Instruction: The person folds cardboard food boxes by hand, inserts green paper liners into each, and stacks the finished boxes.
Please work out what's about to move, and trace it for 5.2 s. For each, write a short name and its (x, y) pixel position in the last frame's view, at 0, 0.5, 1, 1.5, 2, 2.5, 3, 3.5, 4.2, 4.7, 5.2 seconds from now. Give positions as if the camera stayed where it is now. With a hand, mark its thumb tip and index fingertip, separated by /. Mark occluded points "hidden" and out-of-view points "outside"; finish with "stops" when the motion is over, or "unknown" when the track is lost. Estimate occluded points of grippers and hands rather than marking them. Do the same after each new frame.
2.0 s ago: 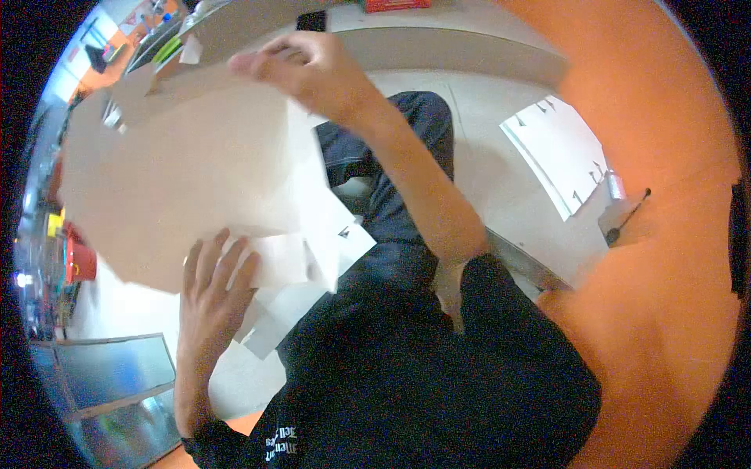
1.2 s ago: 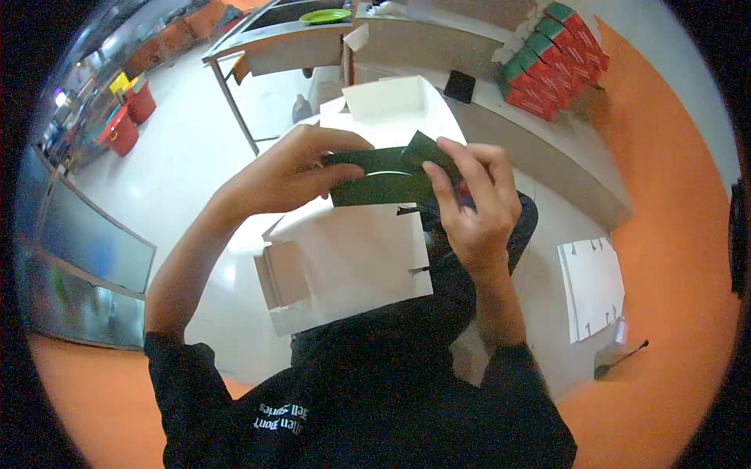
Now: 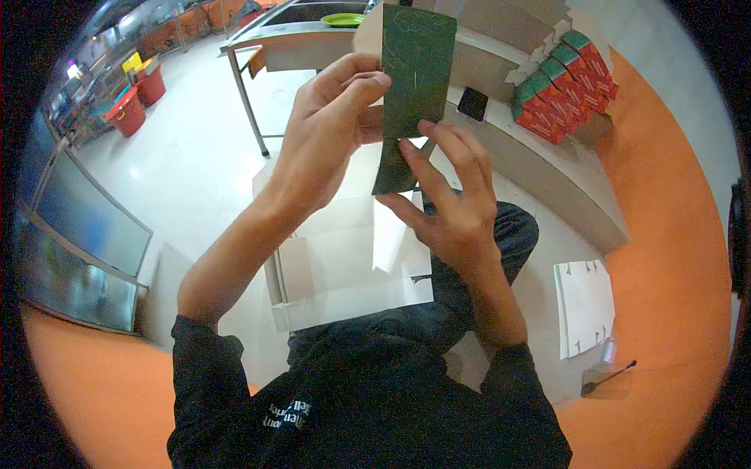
red and green cardboard food box: (405, 129) (398, 172) (421, 138) (469, 218) (404, 184) (394, 168) (383, 170) (495, 160) (576, 217) (563, 230) (563, 230)
red and green cardboard food box: (346, 246) (346, 246) (346, 246) (346, 246) (346, 246) (346, 246) (346, 246) (346, 246) (346, 246) (346, 246) (362, 222)
left hand: (376, 70)/(399, 71) (345, 81)/(357, 76) (420, 164)/(429, 138) (331, 206)/(343, 200) (344, 184)/(350, 177) (333, 166)/(337, 153) (364, 201)/(366, 186) (391, 211)/(400, 149) (261, 206)/(267, 173) (270, 276)/(267, 266) (263, 271)/(258, 262)
right hand: (389, 194)/(405, 151) (405, 227)/(418, 174) (430, 170)/(471, 120) (507, 128)/(486, 127) (464, 215)/(482, 183) (451, 191)/(490, 145) (431, 203)/(433, 164) (421, 229)/(441, 163) (566, 262)/(568, 253) (439, 255)/(446, 241) (462, 253)/(464, 244)

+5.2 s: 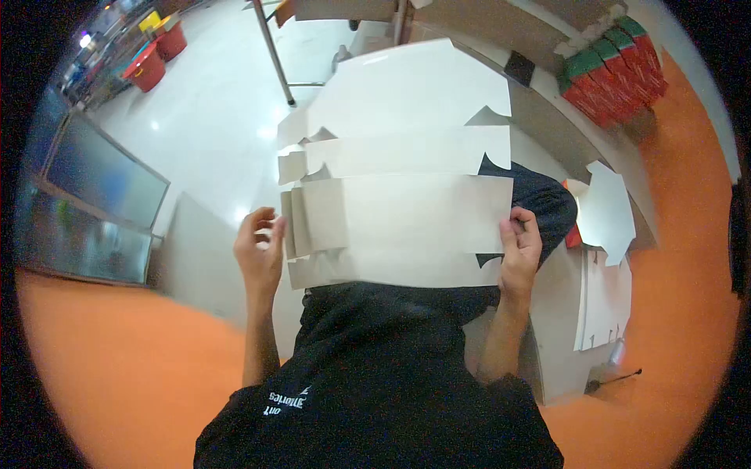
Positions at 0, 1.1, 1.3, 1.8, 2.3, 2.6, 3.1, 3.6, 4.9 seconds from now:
red and green cardboard food box: (399, 170) (411, 157) (429, 157) (417, 130) (405, 105) (388, 113) (324, 101) (295, 83) (447, 68)
left hand: (279, 219)/(274, 209) (343, 244)/(344, 208) (337, 199)/(323, 167) (405, 136)/(405, 121) (406, 133)/(408, 102) (430, 163)/(433, 147) (455, 275)/(479, 213) (413, 188)/(427, 170) (437, 22)/(437, 18)
right hand: (502, 220)/(505, 210) (437, 236)/(432, 227) (431, 226)/(430, 218) (460, 284)/(462, 213) (459, 224)/(467, 195) (481, 207)/(488, 183) (571, 164)/(570, 147) (561, 187)/(561, 126) (491, 169)/(553, 123)

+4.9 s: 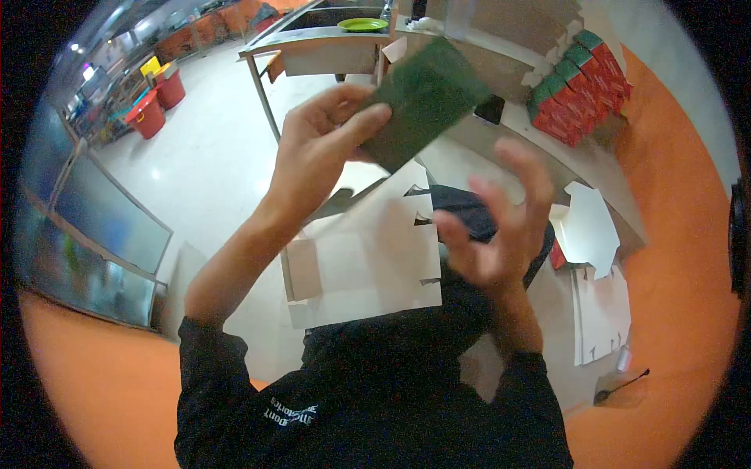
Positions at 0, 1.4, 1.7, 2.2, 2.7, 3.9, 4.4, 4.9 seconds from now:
red and green cardboard food box: (399, 141) (421, 151) (490, 230) (474, 147) (469, 165) (499, 168) (597, 210) (588, 220)
left hand: (384, 110)/(387, 101) (443, 198)/(450, 160) (369, 243)/(382, 207) (383, 193)/(381, 181) (405, 197)/(419, 158) (426, 217)/(455, 183) (307, 198)/(316, 169) (290, 200)/(298, 176)
right hand: (429, 217)/(465, 176) (453, 189)/(500, 134) (557, 144)/(518, 133) (472, 226)/(495, 187) (485, 181)/(514, 158) (478, 232)/(516, 177) (580, 236)/(604, 231) (572, 242)/(584, 239)

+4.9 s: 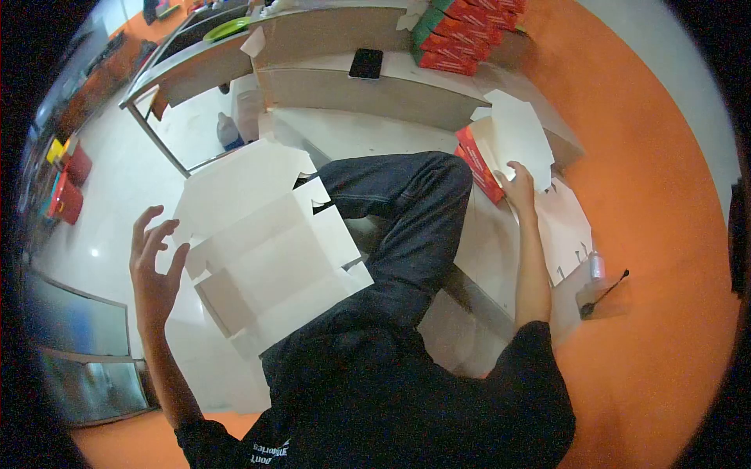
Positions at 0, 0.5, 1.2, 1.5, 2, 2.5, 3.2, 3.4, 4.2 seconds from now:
red and green cardboard food box: (507, 143) (508, 155) (502, 188) (515, 180) (516, 179) (510, 173) stops
red and green cardboard food box: (270, 240) (270, 240) (270, 240) (270, 240) (270, 240) (257, 246) (233, 230) (234, 257) (270, 227)
left hand: (178, 248)/(173, 223) (184, 255)/(181, 235) (224, 312)/(215, 304) (225, 307)/(221, 298) (223, 308)/(221, 303) (219, 304)/(219, 302) (224, 318)/(231, 310) (241, 315)/(239, 305) (270, 245)/(267, 222)
right hand: (496, 171)/(509, 163) (480, 192)/(489, 177) (445, 188)/(449, 184) (476, 207)/(492, 194) (498, 209)/(504, 201) (336, 241)/(343, 223) (346, 242)/(351, 227) (330, 273)/(323, 264) (326, 248)/(319, 234)

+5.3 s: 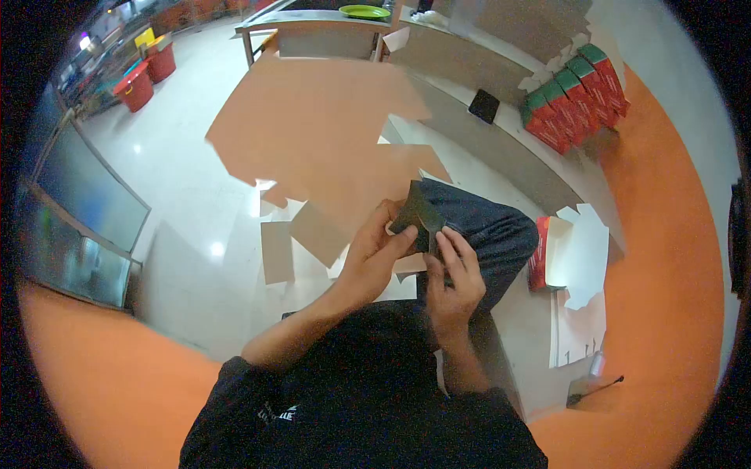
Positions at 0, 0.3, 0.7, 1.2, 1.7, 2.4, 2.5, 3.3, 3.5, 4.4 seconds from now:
red and green cardboard food box: (346, 158) (376, 188) (431, 186) (440, 192) (403, 221) (427, 186) (421, 180) (394, 186) (390, 199) (374, 209)
left hand: (414, 228)/(416, 215) (434, 259)/(443, 235) (382, 243)/(399, 217) (390, 228)/(376, 206) (399, 218)/(370, 205) (361, 243)/(366, 188) (357, 241)/(367, 193) (450, 258)/(474, 155) (433, 273)/(464, 191) (390, 242)/(394, 236)
right hand: (425, 258)/(440, 233) (418, 253)/(449, 216) (463, 209)/(479, 177) (443, 216)/(463, 191) (397, 283)/(425, 204) (430, 249)/(452, 174) (431, 246)/(447, 169) (435, 239)/(511, 191) (477, 207)/(513, 182) (432, 242)/(437, 224)

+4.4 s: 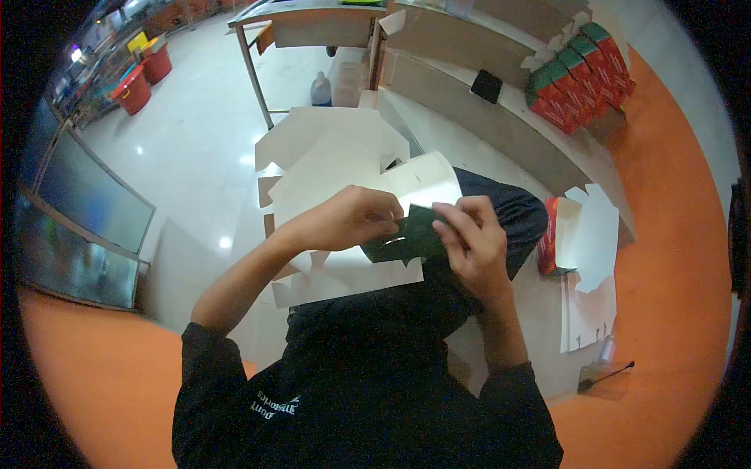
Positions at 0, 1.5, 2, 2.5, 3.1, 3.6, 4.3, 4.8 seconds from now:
red and green cardboard food box: (375, 193) (384, 170) (394, 160) (387, 152) (456, 184) (465, 247) (517, 166) (602, 234)
left hand: (393, 228)/(397, 221) (383, 130)/(383, 122) (386, 131)/(394, 105) (388, 144)/(395, 116) (395, 186)/(396, 157) (391, 206)/(399, 208) (433, 204)/(434, 185) (315, 199)/(322, 190)
right hand: (436, 226)/(441, 207) (388, 241)/(406, 216) (398, 223)/(437, 181) (414, 198)/(425, 162) (470, 184)/(513, 133) (532, 185)/(536, 164) (503, 241)/(511, 236) (582, 265)/(586, 261)

